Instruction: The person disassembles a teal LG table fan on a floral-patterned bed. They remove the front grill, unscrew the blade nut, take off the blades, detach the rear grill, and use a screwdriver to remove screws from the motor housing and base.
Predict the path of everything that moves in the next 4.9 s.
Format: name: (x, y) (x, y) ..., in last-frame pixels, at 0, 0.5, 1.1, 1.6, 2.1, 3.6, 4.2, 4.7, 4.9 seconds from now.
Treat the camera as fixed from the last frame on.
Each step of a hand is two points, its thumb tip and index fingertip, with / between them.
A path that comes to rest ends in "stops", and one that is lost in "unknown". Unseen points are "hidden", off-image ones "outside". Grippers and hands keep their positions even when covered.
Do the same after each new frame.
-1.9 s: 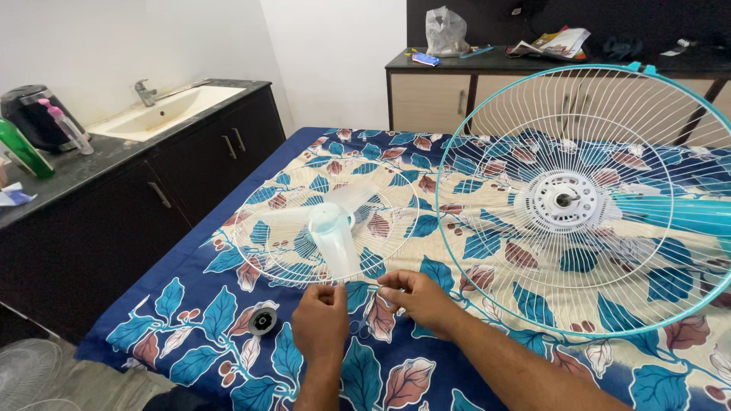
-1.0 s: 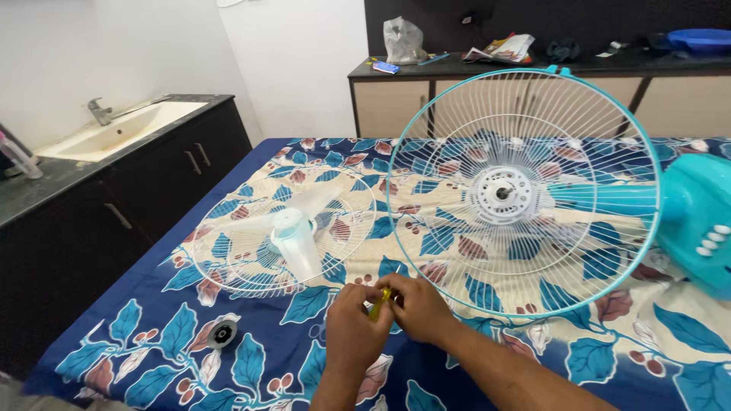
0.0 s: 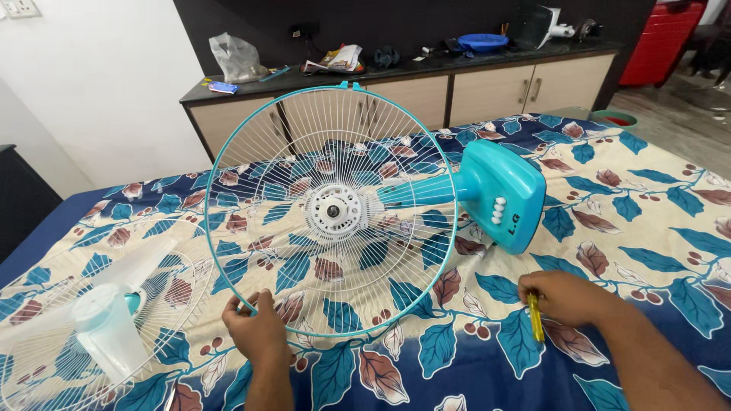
teal-rimmed rear fan grill: (332, 211) (334, 211) (344, 227) stops
white plastic lock nut: (332, 211) (332, 211) (332, 211) (332, 211) (332, 211) (340, 234) stops
left hand: (265, 291)/(241, 296) (262, 300)/(259, 292) (226, 326)/(268, 301) (202, 327)/(209, 316) (338, 284)/(325, 255) (360, 270)/(324, 223) (361, 270)/(323, 232) stops
right hand: (534, 305)/(528, 302) (441, 265)/(447, 253) (457, 275)/(449, 258) (460, 254)/(489, 241) (369, 278)/(379, 236) (343, 254)/(360, 224) (354, 253)/(359, 229) (356, 246)/(358, 226) (357, 244)/(358, 225)

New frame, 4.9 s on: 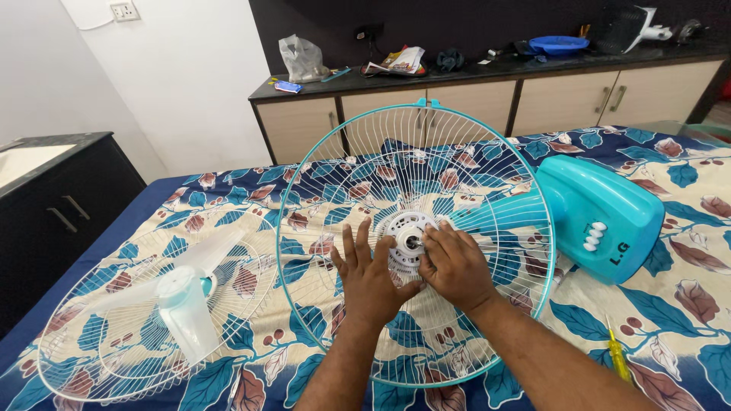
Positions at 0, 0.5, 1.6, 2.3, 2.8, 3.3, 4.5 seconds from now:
left hand: (423, 283)/(391, 240) (417, 284)/(391, 245) (405, 305)/(366, 227) (327, 319)/(317, 279) (334, 340)/(320, 281) (332, 339)/(319, 281) (336, 334)/(321, 280)
right hand: (423, 254)/(426, 235) (422, 248)/(422, 231) (412, 258)/(390, 226) (386, 248)/(418, 225) (392, 244)/(417, 222) (420, 259)/(396, 241) (400, 263)/(416, 228)

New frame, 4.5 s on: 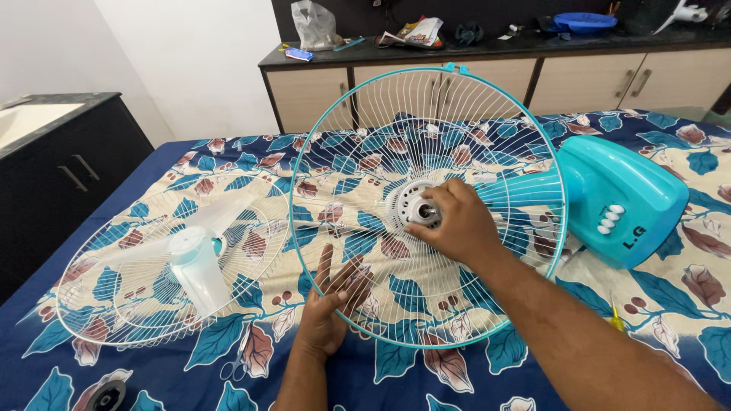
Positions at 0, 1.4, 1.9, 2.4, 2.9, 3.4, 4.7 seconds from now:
right hand: (411, 233)/(428, 199) (438, 214)/(413, 210) (430, 227)/(417, 206) (411, 228)/(431, 200) (413, 224)/(429, 199) (410, 222)/(434, 195) (404, 226)/(430, 195)

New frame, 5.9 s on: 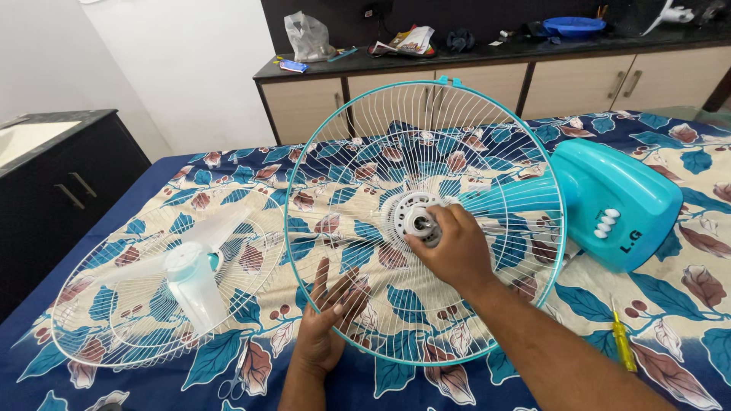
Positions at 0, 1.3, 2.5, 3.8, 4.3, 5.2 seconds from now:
right hand: (410, 242)/(430, 212) (421, 247)/(414, 212) (431, 234)/(413, 206) (421, 243)/(438, 212) (429, 240)/(434, 209) (420, 248)/(415, 212)

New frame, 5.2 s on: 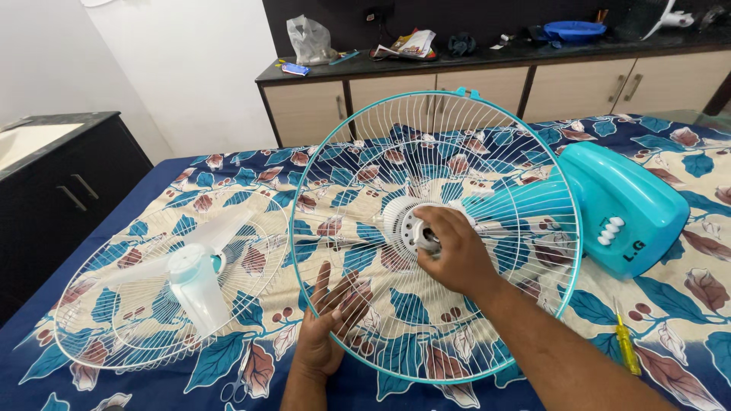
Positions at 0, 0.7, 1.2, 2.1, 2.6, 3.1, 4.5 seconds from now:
teal-rimmed rear fan grill: (428, 232) (434, 249) (431, 240) (457, 265) (372, 163) (346, 164) (365, 179)
white plastic lock nut: (426, 237) (436, 273) (643, 249) hidden hidden hidden (449, 320)
left hand: (338, 314)/(329, 264) (322, 309)/(320, 266) (321, 308)/(316, 265) (327, 318)/(328, 273) (289, 268)/(296, 246) (329, 208)/(332, 209) (411, 314)/(415, 303)
right hand: (421, 250)/(417, 215) (434, 286)/(419, 268) (614, 227)/(631, 225) (612, 246)/(640, 265) (612, 253)/(644, 276) (619, 256)/(648, 273) (445, 334)/(436, 310)

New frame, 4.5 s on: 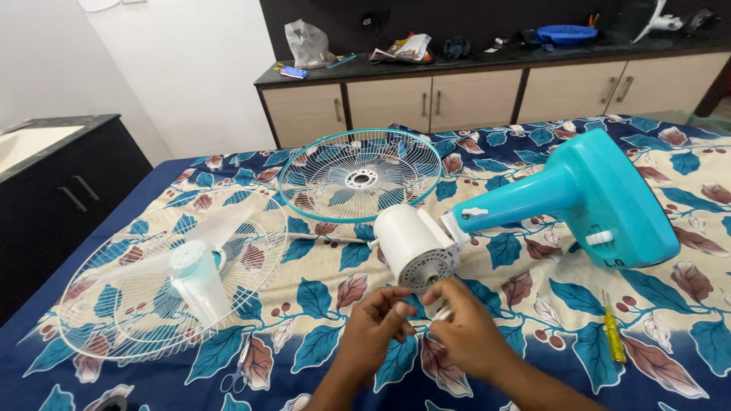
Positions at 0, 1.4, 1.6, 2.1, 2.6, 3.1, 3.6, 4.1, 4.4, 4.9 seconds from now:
yellow screwdriver: (611, 329) (611, 329) (611, 329) (593, 325) (670, 297) (535, 283) (401, 341) (303, 320) stops
teal table fan body with white motor: (528, 198) (528, 198) (528, 198) (527, 202) (523, 208) (522, 214) (521, 215) (520, 213) (519, 216) (525, 211)
white plastic lock nut: (441, 311) (198, 375) stops
left hand: (404, 306)/(409, 296) (295, 328)/(290, 325) (392, 313)/(386, 305) (427, 286)/(434, 296) (401, 274)/(411, 280) (408, 294)/(417, 320) (370, 319)/(376, 334) (296, 287)/(266, 292) (418, 299)/(374, 257) (420, 308)/(383, 255)
right hand: (438, 324)/(429, 302) (361, 374)/(363, 359) (435, 319)/(443, 309) (588, 338)/(596, 306) (623, 273)/(669, 265) (513, 297)/(535, 276) (423, 364)/(424, 330) (453, 251)/(464, 240) (465, 244)/(482, 215) (471, 249)/(482, 226)

